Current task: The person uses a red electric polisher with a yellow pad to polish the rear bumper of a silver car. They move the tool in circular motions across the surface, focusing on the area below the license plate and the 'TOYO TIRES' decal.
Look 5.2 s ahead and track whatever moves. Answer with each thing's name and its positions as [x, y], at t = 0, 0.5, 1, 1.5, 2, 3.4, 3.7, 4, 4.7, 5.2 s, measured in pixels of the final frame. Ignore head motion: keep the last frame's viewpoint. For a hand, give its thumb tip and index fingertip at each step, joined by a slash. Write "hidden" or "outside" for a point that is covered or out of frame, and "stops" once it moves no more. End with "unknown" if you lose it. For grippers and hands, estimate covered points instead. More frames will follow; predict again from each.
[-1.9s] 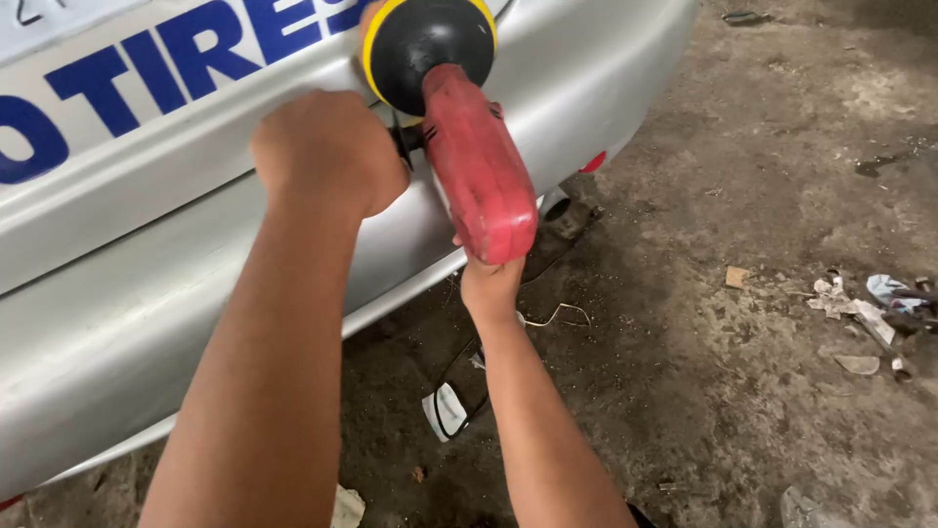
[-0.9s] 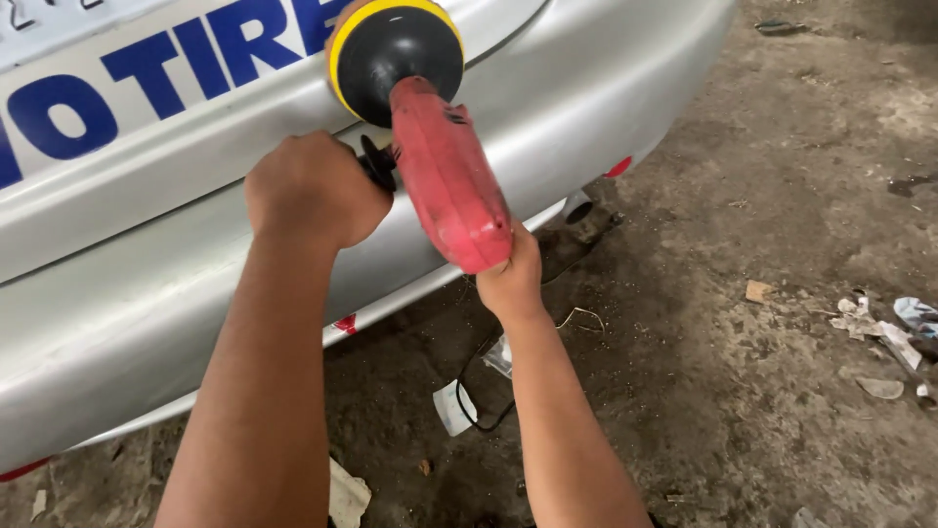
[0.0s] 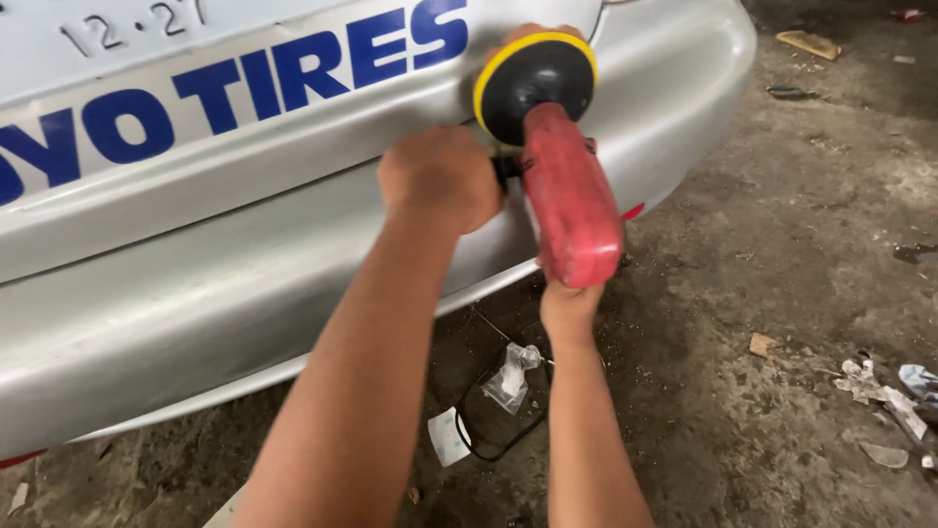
red electric polisher with yellow pad: [560, 167] [495, 188] [451, 202] [494, 196] [379, 220] [388, 222] [329, 239] [318, 241] [450, 200] [424, 209]
left hand: [469, 176]/[467, 187] [391, 207]/[399, 232] [337, 232]/[347, 252] [371, 211]/[383, 232] [255, 267]/[272, 289] [293, 272]/[303, 290] [243, 298]/[254, 311] [229, 301]/[238, 316] [341, 242]/[353, 261] [325, 246]/[338, 264]
right hand: [589, 250]/[569, 240] [530, 257]/[516, 249] [516, 263]/[506, 254] [521, 273]/[517, 256] [457, 285]/[448, 277] [449, 281]/[433, 306] [410, 290]/[389, 321] [403, 292]/[383, 319] [474, 271]/[467, 281] [465, 279]/[449, 297]

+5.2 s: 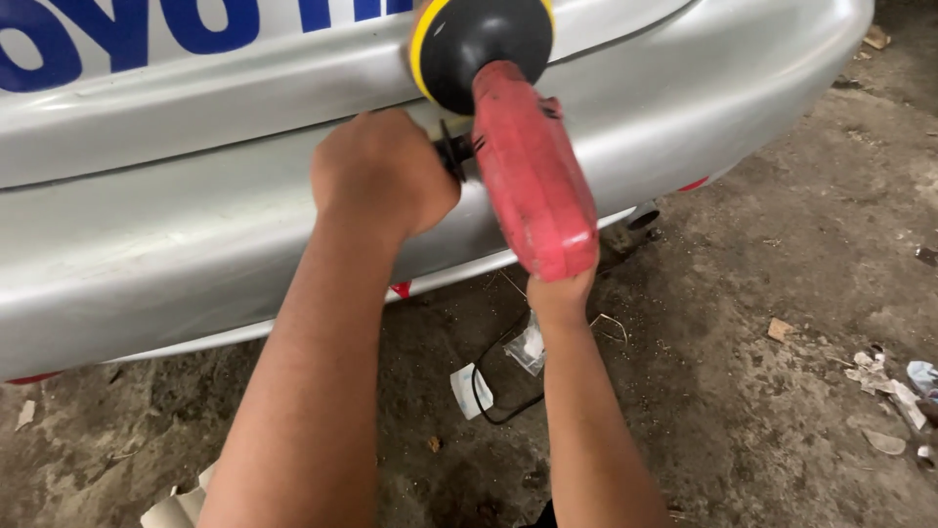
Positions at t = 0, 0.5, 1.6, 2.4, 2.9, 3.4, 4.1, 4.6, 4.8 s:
red electric polisher with yellow pad: [517, 138] [358, 182] [581, 123] [423, 160] [354, 180] [498, 132] [507, 141] [351, 184] [293, 204]
left hand: [412, 166]/[419, 188] [285, 213]/[285, 251] [466, 173]/[480, 166] [336, 210]/[337, 229] [271, 232]/[270, 260] [386, 194]/[392, 187] [401, 183]/[408, 205] [290, 223]/[292, 264] [237, 247]/[233, 288]
right hand: [546, 220]/[521, 239] [456, 239]/[421, 255] [565, 220]/[552, 227] [475, 243]/[476, 255] [440, 249]/[423, 268] [510, 234]/[516, 233] [521, 242]/[554, 230] [457, 233]/[433, 237] [401, 239]/[388, 238]

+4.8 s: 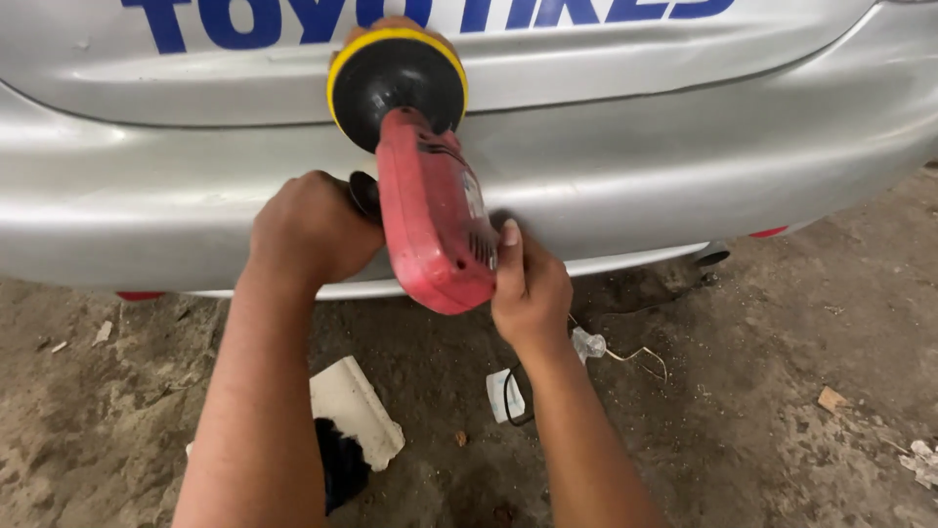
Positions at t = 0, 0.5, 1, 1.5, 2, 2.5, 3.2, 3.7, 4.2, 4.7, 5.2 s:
red electric polisher with yellow pad: [421, 177] [520, 160] [626, 153] [529, 157] [380, 173] [455, 158] [617, 138] [542, 149] [469, 156] [409, 173] [543, 157]
left hand: [365, 206]/[352, 242] [445, 194]/[434, 216] [532, 187]/[527, 207] [454, 192]/[442, 217] [331, 203]/[320, 237] [389, 197]/[382, 216] [532, 183]/[491, 148] [427, 205]/[399, 183] [355, 218]/[325, 202] [315, 229]/[296, 215] [429, 224]/[397, 209]
right hand: [514, 223]/[490, 224] [597, 243]/[560, 250] [652, 245]/[638, 246] [598, 236]/[572, 252] [432, 247]/[444, 220] [512, 246]/[509, 214] [595, 249]/[589, 225] [572, 256]/[567, 239] [531, 268]/[526, 256] [462, 261]/[466, 228] [586, 257]/[578, 260]

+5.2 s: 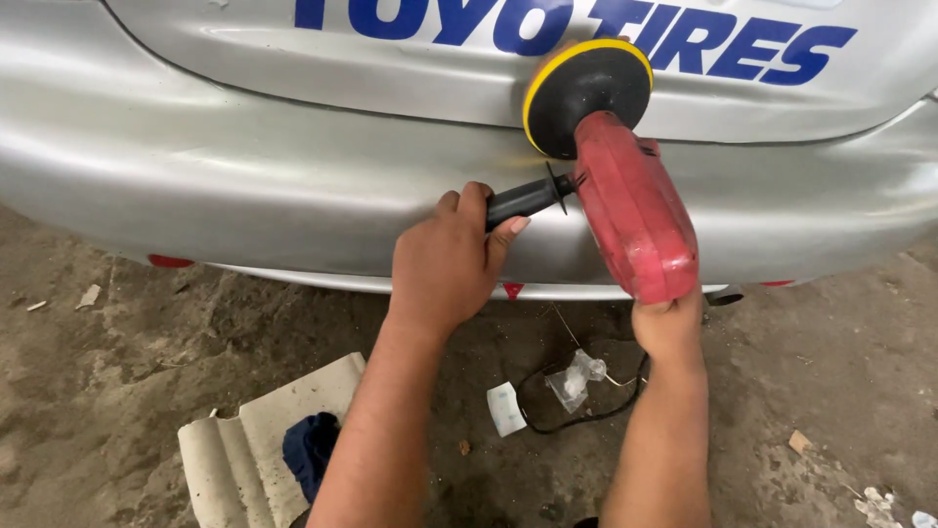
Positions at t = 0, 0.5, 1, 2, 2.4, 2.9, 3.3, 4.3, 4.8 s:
red electric polisher with yellow pad: [620, 176] [600, 171] [425, 164] [576, 169] [471, 166] [465, 169] [588, 170] [490, 156] [607, 165]
left hand: [520, 222]/[481, 204] [502, 227]/[458, 214] [322, 190]/[346, 234] [508, 194]/[456, 246] [387, 156]/[377, 238] [382, 169]/[377, 235] [502, 224]/[463, 224] [424, 209]/[396, 233] [531, 224]/[482, 242]
right hand: [631, 276]/[621, 278] [640, 258]/[633, 266] [526, 261]/[553, 228] [632, 250]/[634, 271] [524, 243]/[538, 264] [522, 247]/[539, 265] [640, 248]/[645, 281] [559, 241]/[579, 235] [658, 239]/[656, 244]

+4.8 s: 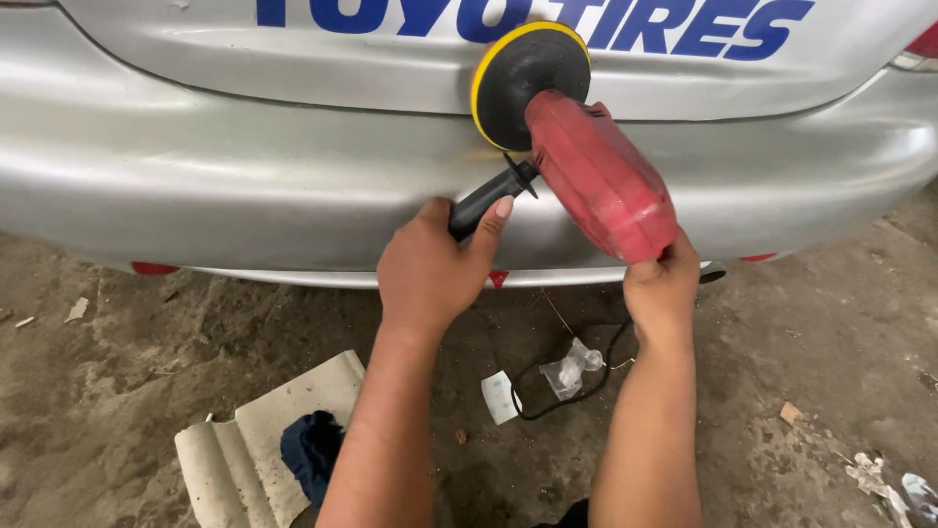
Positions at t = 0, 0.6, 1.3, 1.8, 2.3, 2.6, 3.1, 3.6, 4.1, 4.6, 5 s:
red electric polisher with yellow pad: [579, 150] [439, 148] [309, 126] [278, 118] [461, 133] [419, 127] [344, 122] [488, 144] [432, 155] [464, 155] [543, 164]
left hand: [505, 211]/[461, 231] [368, 203]/[342, 233] [226, 185]/[219, 211] [204, 179]/[214, 213] [339, 186]/[325, 226] [308, 173]/[281, 200] [260, 171]/[237, 202] [396, 185]/[351, 207] [358, 189]/[311, 199] [387, 184]/[336, 199] [469, 199]/[414, 210]
right hand: [634, 219]/[634, 225] [511, 219]/[518, 233] [402, 198]/[424, 218] [362, 186]/[413, 203] [539, 220]/[540, 245] [486, 229]/[491, 246] [418, 204]/[453, 230] [550, 230]/[554, 243] [470, 243]/[490, 250] [505, 229]/[510, 247] [590, 245]/[588, 253]

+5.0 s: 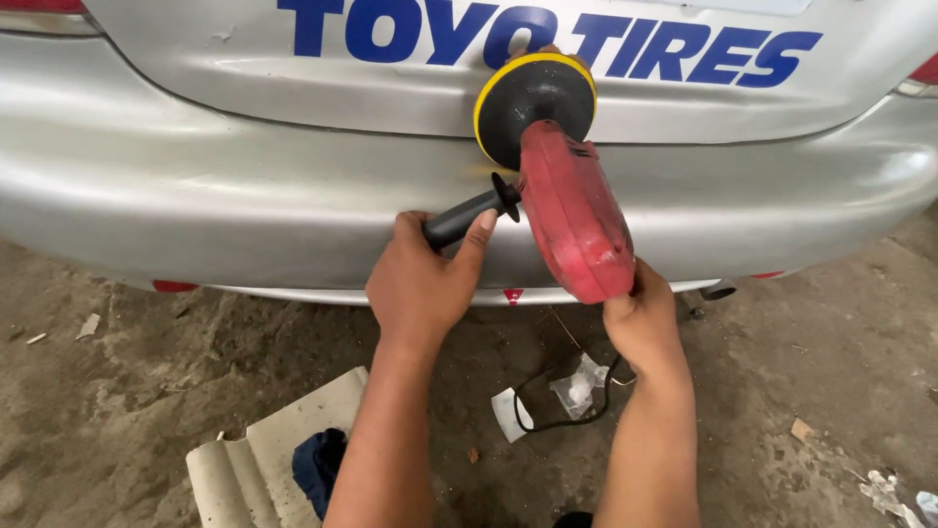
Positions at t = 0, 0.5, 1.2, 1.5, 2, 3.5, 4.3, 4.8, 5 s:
red electric polisher with yellow pad: [561, 183] [433, 179] [535, 180] [570, 187] [425, 183] [427, 185] [542, 180] [372, 169] [358, 167]
left hand: [493, 217]/[435, 227] [367, 204]/[317, 219] [463, 210]/[410, 223] [501, 223]/[441, 231] [359, 209]/[301, 226] [355, 205]/[303, 221] [459, 205]/[403, 221] [299, 201]/[251, 226] [273, 203]/[237, 226]
right hand: [607, 261]/[602, 269] [474, 251]/[483, 246] [577, 260]/[565, 276] [616, 265]/[602, 287] [464, 255]/[472, 248] [462, 257]/[462, 243] [588, 266]/[575, 288] [409, 234]/[431, 226] [398, 234]/[430, 221]

